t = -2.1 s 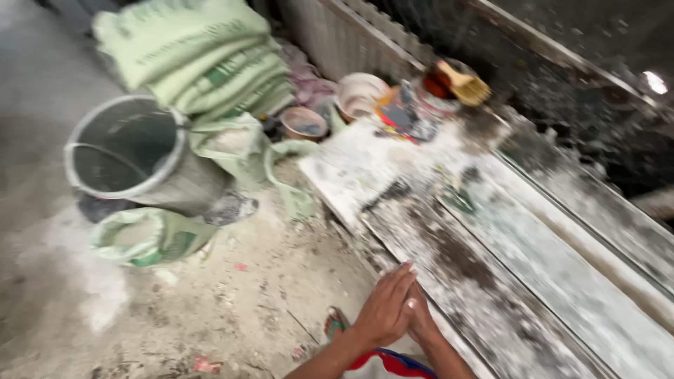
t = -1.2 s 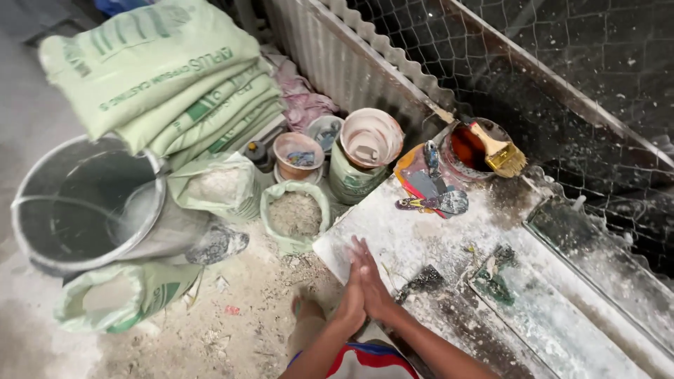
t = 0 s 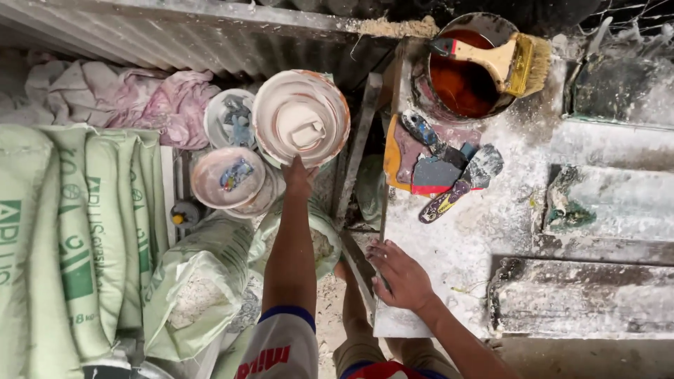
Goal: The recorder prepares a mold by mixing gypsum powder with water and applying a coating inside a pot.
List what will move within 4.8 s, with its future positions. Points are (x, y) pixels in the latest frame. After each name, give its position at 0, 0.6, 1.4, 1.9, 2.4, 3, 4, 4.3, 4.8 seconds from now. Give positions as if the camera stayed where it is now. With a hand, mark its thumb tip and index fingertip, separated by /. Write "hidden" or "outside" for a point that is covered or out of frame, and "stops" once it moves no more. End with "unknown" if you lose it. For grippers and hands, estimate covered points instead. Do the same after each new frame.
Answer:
orange plaster-coated plastic pot: (301, 119) (337, 163) (371, 224) (382, 242) (379, 239) (387, 231) (372, 224) (377, 225) (379, 227)
small white scoop cup: (306, 134) (338, 176) (362, 235) (368, 250) (404, 205) (476, 197) stops
left hand: (297, 154)/(287, 157) (317, 204)/(312, 192) (345, 257)/(338, 245) (348, 272)/(334, 235) (351, 264)/(335, 233) (346, 192)/(328, 171) (371, 227)/(370, 173) (366, 214)/(351, 173) (360, 137)/(365, 151)
right hand: (375, 276)/(369, 254) (400, 251)/(397, 240) (381, 251)/(379, 220) (383, 268)/(384, 235) (429, 208)/(422, 181) (462, 200)/(498, 199) (415, 193)/(416, 160) (420, 198)/(424, 177) (420, 249)/(430, 235)

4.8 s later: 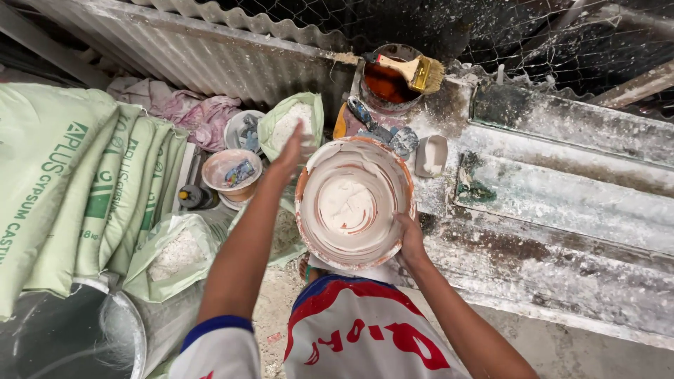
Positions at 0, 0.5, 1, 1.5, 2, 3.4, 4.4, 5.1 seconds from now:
putty knife with purple and yellow handle: (401, 144) (401, 144) (401, 144) (401, 144) (401, 144) (283, 152) (366, 205) (348, 189)
left hand: (304, 125)/(314, 137) (365, 195)/(344, 149) (318, 195)/(288, 167) (328, 140)/(319, 137) (339, 198)/(319, 161) (284, 176)/(275, 157) (358, 219)/(367, 207) (353, 203)/(362, 194)
right hand: (396, 215)/(401, 198) (394, 178)/(403, 150) (372, 146)/(375, 130) (385, 197)/(399, 172) (404, 178)/(410, 153) (389, 159)/(383, 153) (385, 153)/(375, 152) (379, 150)/(369, 154)

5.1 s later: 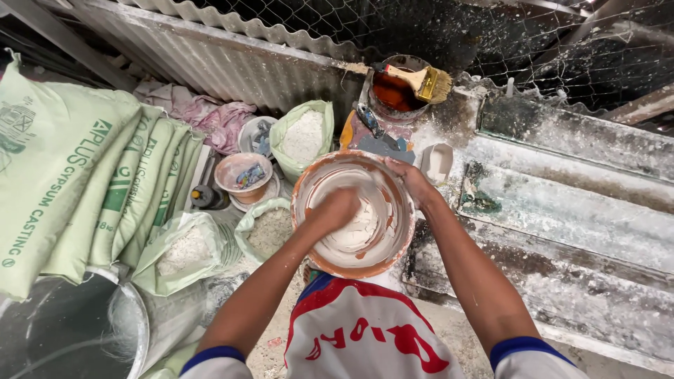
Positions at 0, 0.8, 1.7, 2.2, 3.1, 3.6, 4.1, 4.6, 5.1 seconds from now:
putty knife with purple and yellow handle: (356, 196) (362, 178) (391, 209) (377, 186) (374, 187) (389, 213) (340, 182) (384, 197) (387, 214)
left hand: (360, 210)/(370, 202) (355, 195)/(360, 179) (376, 216)/(385, 205) (360, 204)/(370, 198) (363, 201)/(372, 187) (379, 222)/(381, 218) (343, 190)/(341, 193) (371, 204)/(374, 192) (370, 221)/(386, 211)
right hand: (388, 158)/(378, 162) (419, 191)/(403, 184) (406, 169)/(391, 171) (393, 154)/(380, 157) (401, 172)/(390, 170) (396, 167)/(383, 173) (395, 170)/(383, 172) (385, 160)/(378, 165) (410, 200)/(398, 191)

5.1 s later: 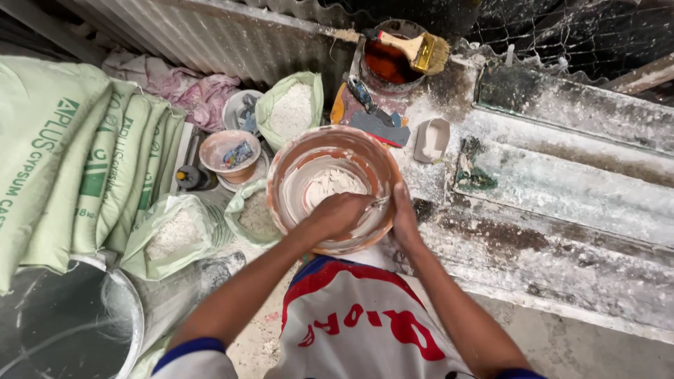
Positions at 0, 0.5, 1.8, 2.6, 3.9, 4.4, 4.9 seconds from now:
orange plaster-coated plastic pot: (335, 191) (340, 205) (341, 202) (345, 202) (341, 201) (338, 197) (341, 190)
putty knife with purple and yellow handle: (376, 201) (362, 188) (378, 194) (380, 210) (382, 186) (354, 164) (385, 198)
left hand: (359, 208)/(375, 197) (353, 209)/(363, 207) (366, 194)/(376, 182) (361, 210)/(373, 205) (367, 183)/(369, 184) (345, 173)/(355, 157) (368, 194)/(380, 186)
right hand: (400, 185)/(388, 175) (384, 157)/(373, 151) (378, 141)/(366, 148) (394, 155)/(378, 159) (395, 130)/(363, 145) (412, 194)/(392, 186) (404, 159)/(384, 156)

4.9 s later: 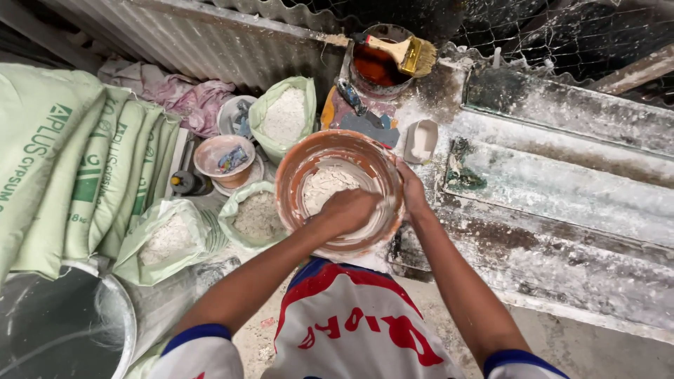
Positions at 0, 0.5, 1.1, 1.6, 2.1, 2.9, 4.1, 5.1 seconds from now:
orange plaster-coated plastic pot: (339, 192) (342, 198) (340, 201) (336, 200) (330, 195) (333, 201) (331, 206) (373, 171)
putty knife with purple and yellow handle: (382, 199) (359, 170) (382, 197) (360, 168) (342, 207) (369, 216) (367, 186) (288, 219)
left hand: (365, 195)/(377, 187) (352, 190)/(364, 187) (368, 203)/(376, 198) (350, 176)/(352, 174) (346, 181)/(348, 160) (360, 210)/(369, 208) (350, 185)/(360, 176) (302, 230)/(288, 216)
right hand: (401, 161)/(382, 159) (393, 153)/(376, 156) (389, 152)/(369, 156) (396, 147)/(369, 152) (400, 182)/(384, 172) (393, 155)/(372, 161) (396, 154)/(366, 159) (417, 199)/(406, 197)

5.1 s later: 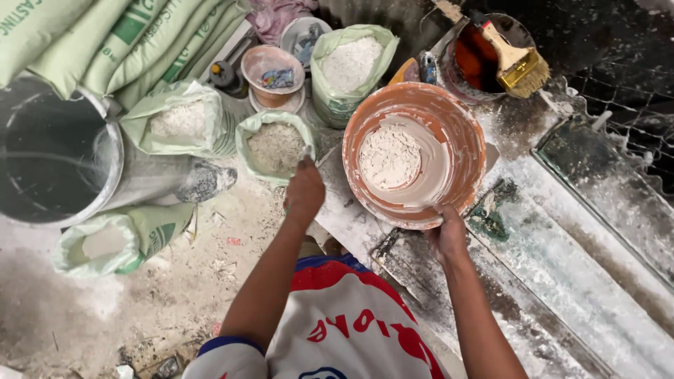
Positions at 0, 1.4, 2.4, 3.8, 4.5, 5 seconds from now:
orange plaster-coated plastic pot: (413, 155) (394, 146) (311, 165) (293, 156) (287, 162) (284, 158)
putty knife with purple and yellow handle: (306, 159) (304, 122) (356, 164) hidden hidden hidden
left hand: (313, 176)/(307, 156) (296, 129)/(299, 126) (350, 175)/(353, 173) (331, 140)/(337, 134) (337, 148)/(342, 133) (323, 149)/(324, 149)
right hand: (440, 204)/(429, 197) (413, 195)/(426, 176) (346, 150)/(346, 112) (314, 145)/(320, 107) (301, 156)/(299, 117) (308, 150)/(310, 113)

